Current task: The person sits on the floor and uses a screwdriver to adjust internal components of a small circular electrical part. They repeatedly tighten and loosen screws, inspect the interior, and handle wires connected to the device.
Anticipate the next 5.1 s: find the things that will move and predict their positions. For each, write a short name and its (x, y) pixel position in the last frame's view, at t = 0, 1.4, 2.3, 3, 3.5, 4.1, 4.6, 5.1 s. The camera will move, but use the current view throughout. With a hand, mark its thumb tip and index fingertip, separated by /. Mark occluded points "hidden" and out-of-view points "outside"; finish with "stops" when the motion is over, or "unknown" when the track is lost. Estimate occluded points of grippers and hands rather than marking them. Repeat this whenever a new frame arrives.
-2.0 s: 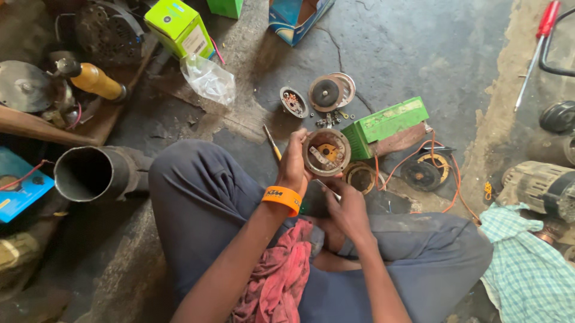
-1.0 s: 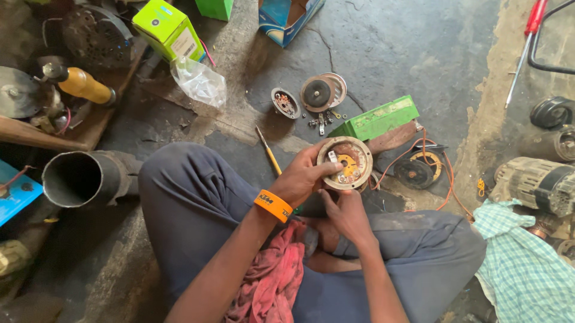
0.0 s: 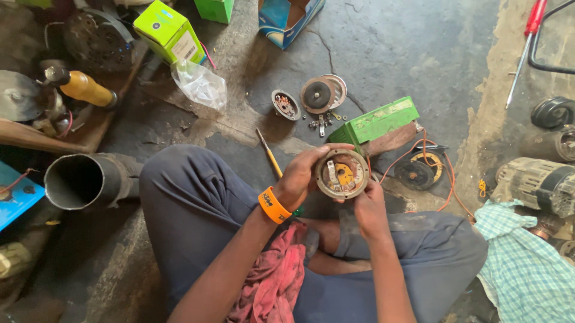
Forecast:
round metal horn housing: (342, 173) (328, 180) (332, 176) (341, 174) (346, 175) (269, 138) (276, 137) (312, 149)
left hand: (323, 148)/(349, 151) (318, 159)/(334, 171) (315, 154)/(330, 160) (326, 158)/(335, 163) (328, 159)/(339, 161) (250, 129)/(261, 123) (272, 137)/(276, 127) (315, 156)/(308, 139)
right hand: (347, 179)/(337, 177) (353, 175)/(333, 169) (360, 176)/(343, 163) (366, 173)/(350, 167) (365, 172)/(348, 170) (326, 190)/(321, 184) (387, 173)/(384, 173) (411, 157)/(410, 153)

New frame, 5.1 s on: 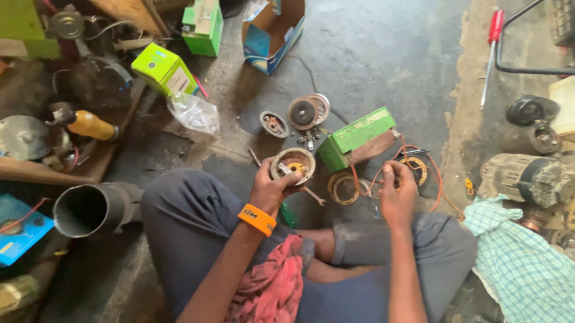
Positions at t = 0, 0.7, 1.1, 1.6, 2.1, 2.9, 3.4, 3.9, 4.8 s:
round metal horn housing: (294, 166) (295, 172) (294, 168) (291, 166) (291, 166) (294, 165) (289, 165) (324, 161) (331, 154)
long orange wire: (439, 184) (433, 173) (410, 165) (452, 175) (431, 123) (470, 209) (493, 186) (529, 151) (415, 200)
left hand: (297, 172)/(289, 157) (298, 179)/(290, 157) (304, 178)/(294, 158) (286, 160)/(294, 160) (287, 160)/(295, 159) (290, 162)/(296, 160) (290, 167)/(293, 153) (339, 179)/(325, 146) (348, 169)/(324, 134)
right hand: (387, 166)/(386, 162) (412, 176)/(409, 175) (406, 174)/(408, 171) (500, 195)/(489, 183) (398, 174)/(390, 167) outside unknown

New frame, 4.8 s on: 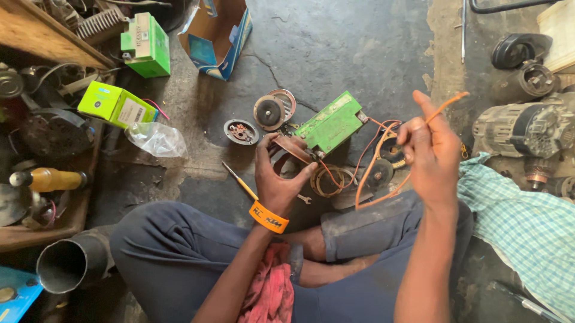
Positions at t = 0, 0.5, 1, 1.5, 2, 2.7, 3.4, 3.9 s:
round metal horn housing: (291, 153) (299, 158) (297, 156) (296, 154) (299, 153) (302, 155) stops
long orange wire: (382, 193) (377, 229) (399, 225) (364, 231) (369, 222) (362, 225) (348, 230) (344, 234)
left hand: (314, 165)/(278, 135) (320, 171)/(285, 130) (318, 166)/(279, 134) (315, 167)/(281, 129) (316, 170)/(289, 126) stops
right hand: (417, 118)/(415, 91) (384, 133)/(371, 135) (421, 133)/(412, 121) (344, 164)/(337, 155) (344, 166)/(338, 158) (342, 158)/(337, 152) (333, 160)/(329, 156) (329, 162)/(325, 161)

